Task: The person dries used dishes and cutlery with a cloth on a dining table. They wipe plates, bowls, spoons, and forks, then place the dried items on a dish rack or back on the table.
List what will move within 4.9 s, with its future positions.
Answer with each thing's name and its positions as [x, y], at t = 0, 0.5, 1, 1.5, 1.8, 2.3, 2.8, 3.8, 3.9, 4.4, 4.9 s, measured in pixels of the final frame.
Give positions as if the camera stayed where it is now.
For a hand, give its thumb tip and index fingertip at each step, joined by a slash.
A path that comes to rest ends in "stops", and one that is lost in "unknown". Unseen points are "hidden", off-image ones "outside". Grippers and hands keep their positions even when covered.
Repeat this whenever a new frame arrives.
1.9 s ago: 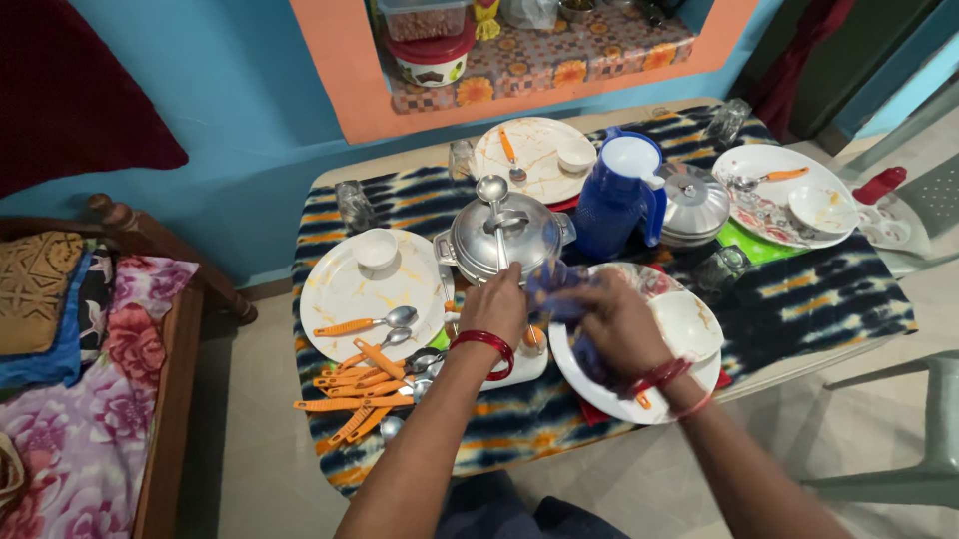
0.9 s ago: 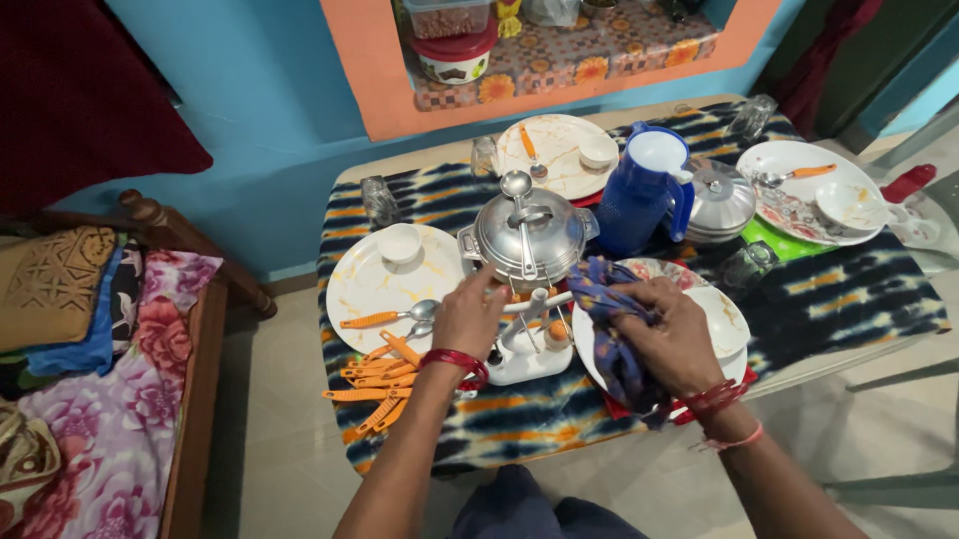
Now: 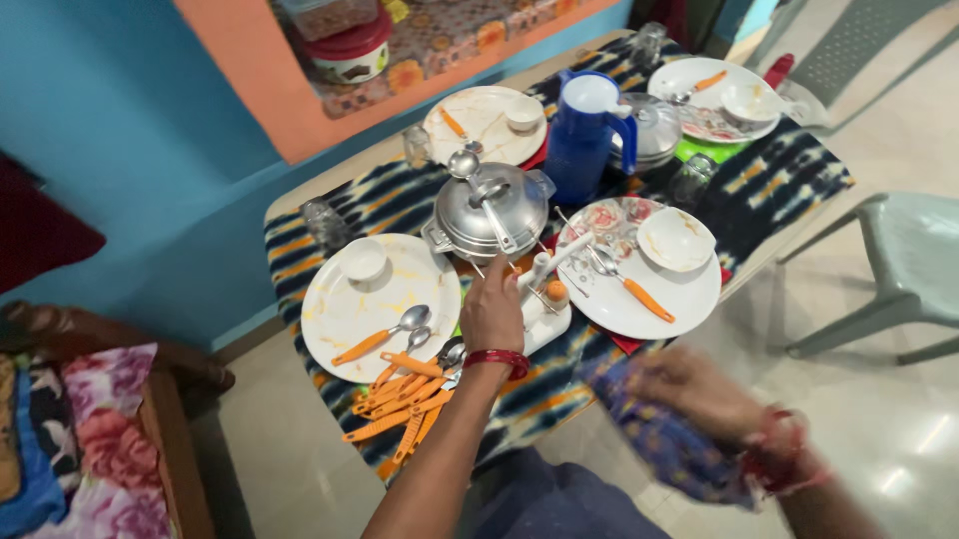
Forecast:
blue patterned cloth: [667, 434] [535, 305] [533, 328] [551, 351] [539, 336] [543, 335] [551, 357] [529, 315] [531, 319] [525, 380] [529, 387]
left hand: [513, 276]/[500, 250] [511, 278]/[507, 251] [510, 277]/[503, 250] [508, 283]/[499, 252] [507, 281]/[498, 252] [510, 281]/[504, 252] [510, 278]/[506, 252] [509, 279]/[504, 254] [511, 279]/[504, 254] [508, 279]/[502, 253] [508, 283]/[477, 237]
right hand: [627, 385]/[630, 388] [524, 328]/[527, 311] [523, 355]/[532, 341] [559, 347]/[571, 324] [528, 353]/[537, 329] [528, 366]/[533, 338] [510, 382]/[504, 356] [519, 342]/[524, 324] [521, 342]/[529, 323] [549, 389]/[532, 361] [529, 412]/[500, 394]

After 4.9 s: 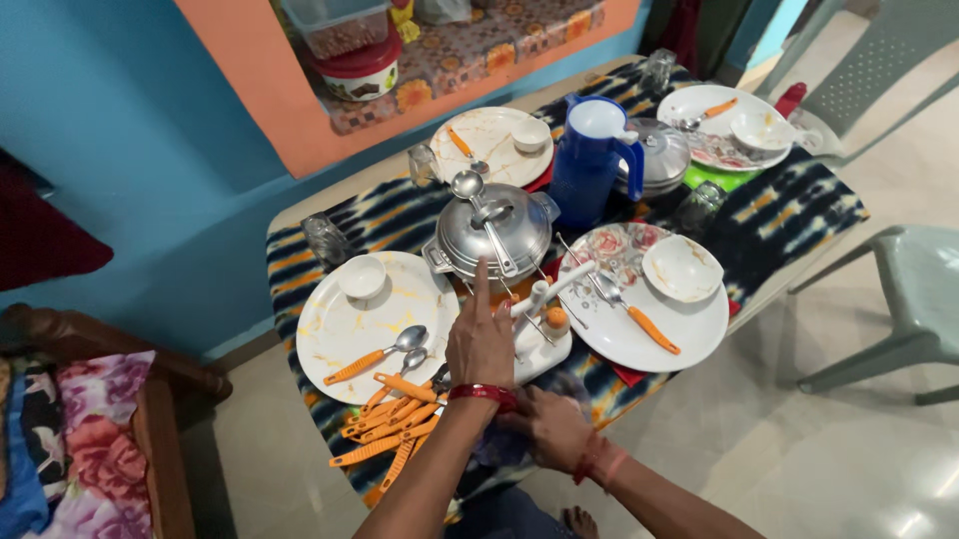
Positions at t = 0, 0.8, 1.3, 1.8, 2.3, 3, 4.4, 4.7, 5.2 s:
blue patterned cloth: [527, 412] [629, 258] [596, 268] [600, 262] [617, 259] [632, 310] [535, 325] [600, 368] [581, 336]
white cutlery stand: [539, 317] [574, 287] [567, 293] [564, 293] [568, 298] [564, 300] [492, 336] [487, 362] [504, 334]
left hand: [508, 304]/[477, 255] [553, 286]/[549, 279] [548, 286]/[550, 284] [549, 283]/[548, 279] [547, 282]/[549, 279] [545, 282]/[547, 279] [483, 324]/[475, 312] [483, 332]/[478, 326] [482, 317]/[477, 312]
right hand: [527, 438]/[497, 417] [636, 235]/[636, 229] [570, 239]/[579, 236] [568, 240]/[571, 244] [578, 247]/[584, 251] [592, 275]/[594, 287] [525, 314]/[522, 286] [500, 344]/[506, 335] [572, 293]/[578, 269]

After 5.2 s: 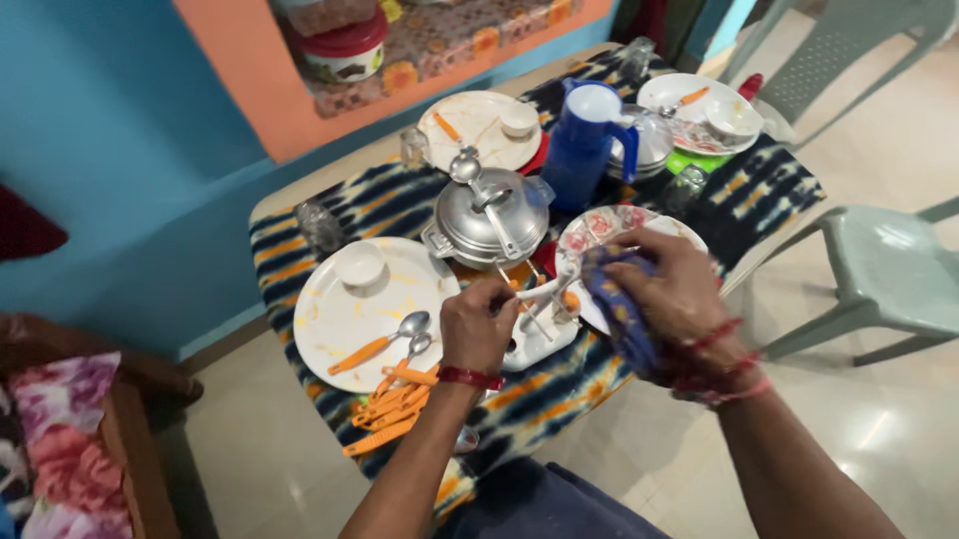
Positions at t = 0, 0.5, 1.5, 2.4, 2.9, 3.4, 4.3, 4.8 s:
blue patterned cloth: [622, 311] [625, 339] [635, 396] [677, 325] [631, 362] [634, 357] [553, 361] [567, 378]
left hand: [517, 299]/[511, 294] [568, 275]/[575, 259] [570, 275]/[577, 271] stops
right hand: [613, 271]/[615, 248] [573, 323]/[578, 296] [616, 356]/[619, 338] [591, 292]/[593, 285] [604, 333]/[608, 319] [535, 351]/[532, 338] [505, 388]/[498, 372] [545, 398]/[536, 367]

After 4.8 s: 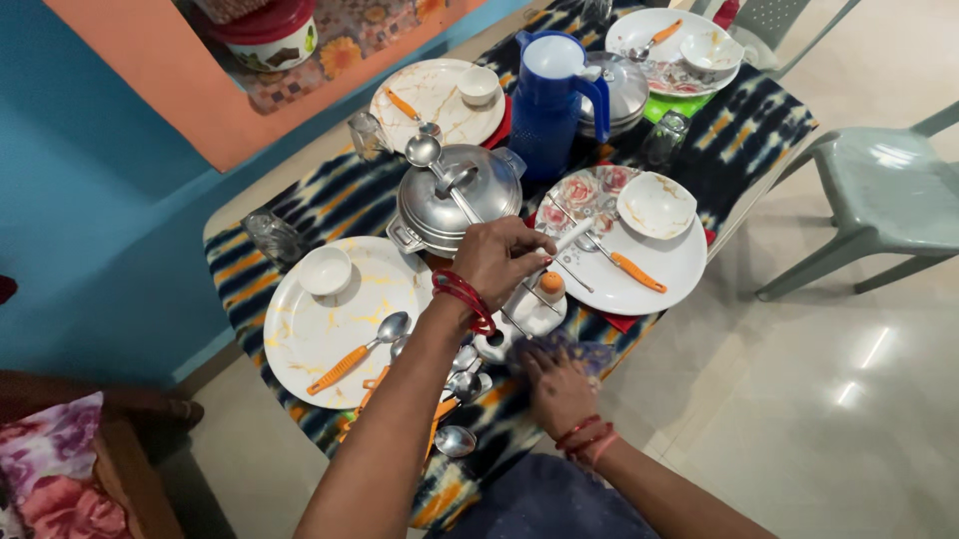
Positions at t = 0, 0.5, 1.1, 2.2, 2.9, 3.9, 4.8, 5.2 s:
blue patterned cloth: [557, 356] [566, 340] [557, 341] [510, 394] [496, 382] stops
white cutlery stand: [527, 296] [525, 296] [533, 288] [530, 291] [548, 286] [538, 288] [530, 294] [534, 299]
left hand: [543, 260]/[549, 247] [543, 262]/[548, 248] [546, 259]/[551, 247] [546, 256]/[550, 245] [553, 259]/[555, 246] [546, 261]/[546, 246] [489, 284]/[482, 263] [486, 281]/[475, 256]
right hand: [537, 381]/[524, 350] [526, 353]/[524, 309] [521, 357]/[530, 310] [514, 408]/[495, 386] [567, 310]/[571, 266] [563, 304]/[545, 261] [545, 264]/[527, 251] [538, 259]/[524, 245]

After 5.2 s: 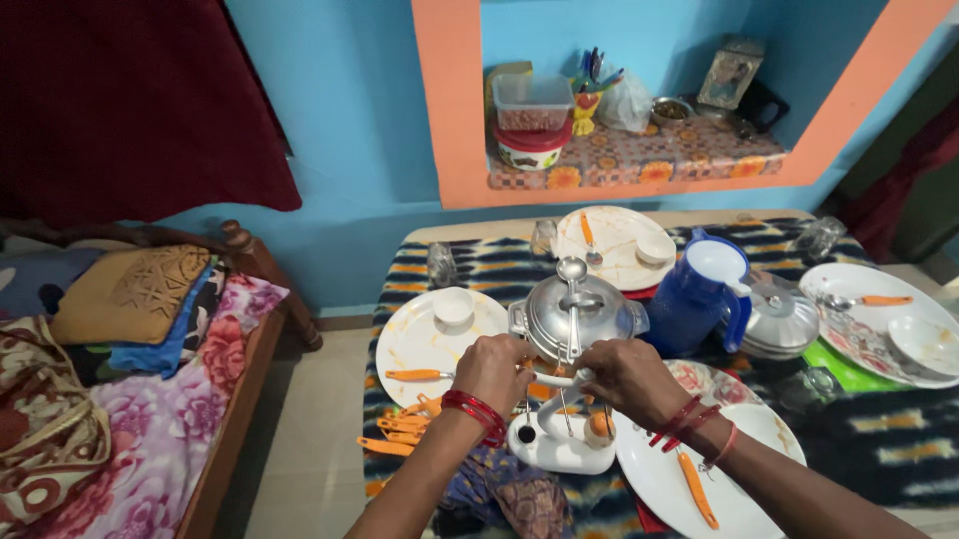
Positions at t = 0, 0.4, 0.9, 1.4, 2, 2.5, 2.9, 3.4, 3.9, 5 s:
white cutlery stand: [559, 416] [560, 382] [546, 323] [495, 196] [479, 194] [475, 210] [471, 218] stops
left hand: [531, 376]/[535, 353] [535, 322]/[535, 302] [507, 224]/[509, 206] [453, 115]/[460, 99] [442, 142]/[443, 133] [442, 163]/[443, 154] [439, 170]/[440, 162] [438, 171]/[439, 163] [440, 171]/[440, 163] [446, 264]/[450, 255]
right hand: [583, 390]/[579, 372] [594, 341]/[591, 318] [573, 243]/[568, 222] [509, 126]/[503, 107] [484, 149]/[478, 137] [477, 168]/[474, 157] [474, 176]/[472, 167] [472, 179]/[469, 170] [476, 178]/[474, 170] [468, 230]/[460, 212]

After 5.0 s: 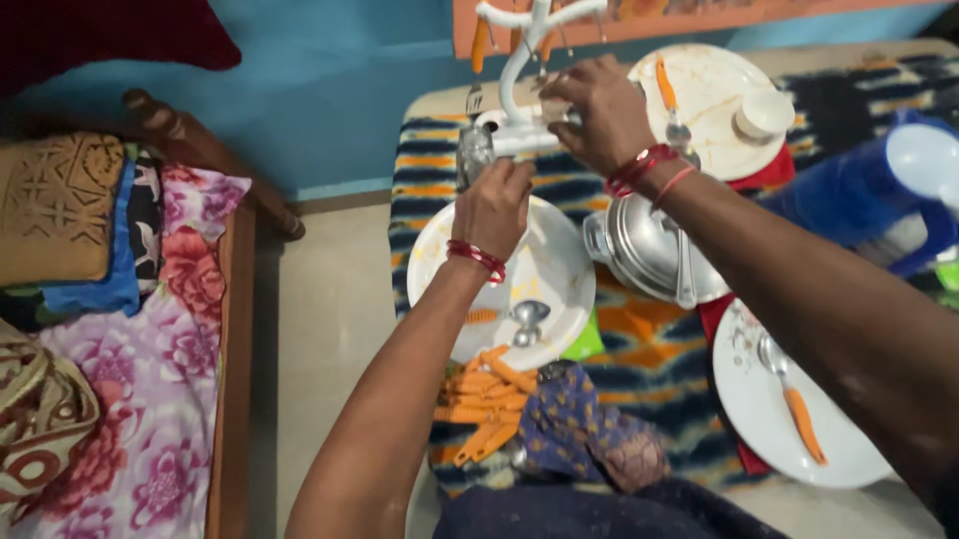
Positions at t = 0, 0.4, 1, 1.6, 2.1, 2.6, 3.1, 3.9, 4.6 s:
blue patterned cloth: [587, 431] [577, 457] [658, 433] [673, 424] [639, 437] [634, 325] [618, 453] [619, 490] [739, 483]
orange-handled spoon: hidden hidden hidden [563, 408] [602, 421] [578, 380] [536, 354] [542, 349] [682, 368]
left hand: [524, 186]/[531, 171] [514, 377]/[524, 370] [521, 391]/[513, 385] [572, 428]/[552, 411] [604, 435]/[603, 433] [588, 395]/[600, 397] [543, 361]/[562, 332] [548, 346]/[565, 326] [675, 376]/[667, 372]
right hand: [555, 125]/[546, 96] [559, 443]/[557, 400] [651, 417]/[668, 374] [664, 396]/[658, 357] [599, 377]/[618, 387] [679, 271]/[642, 283] [592, 436]/[599, 417] [592, 458]/[593, 438] [735, 438]/[737, 424]

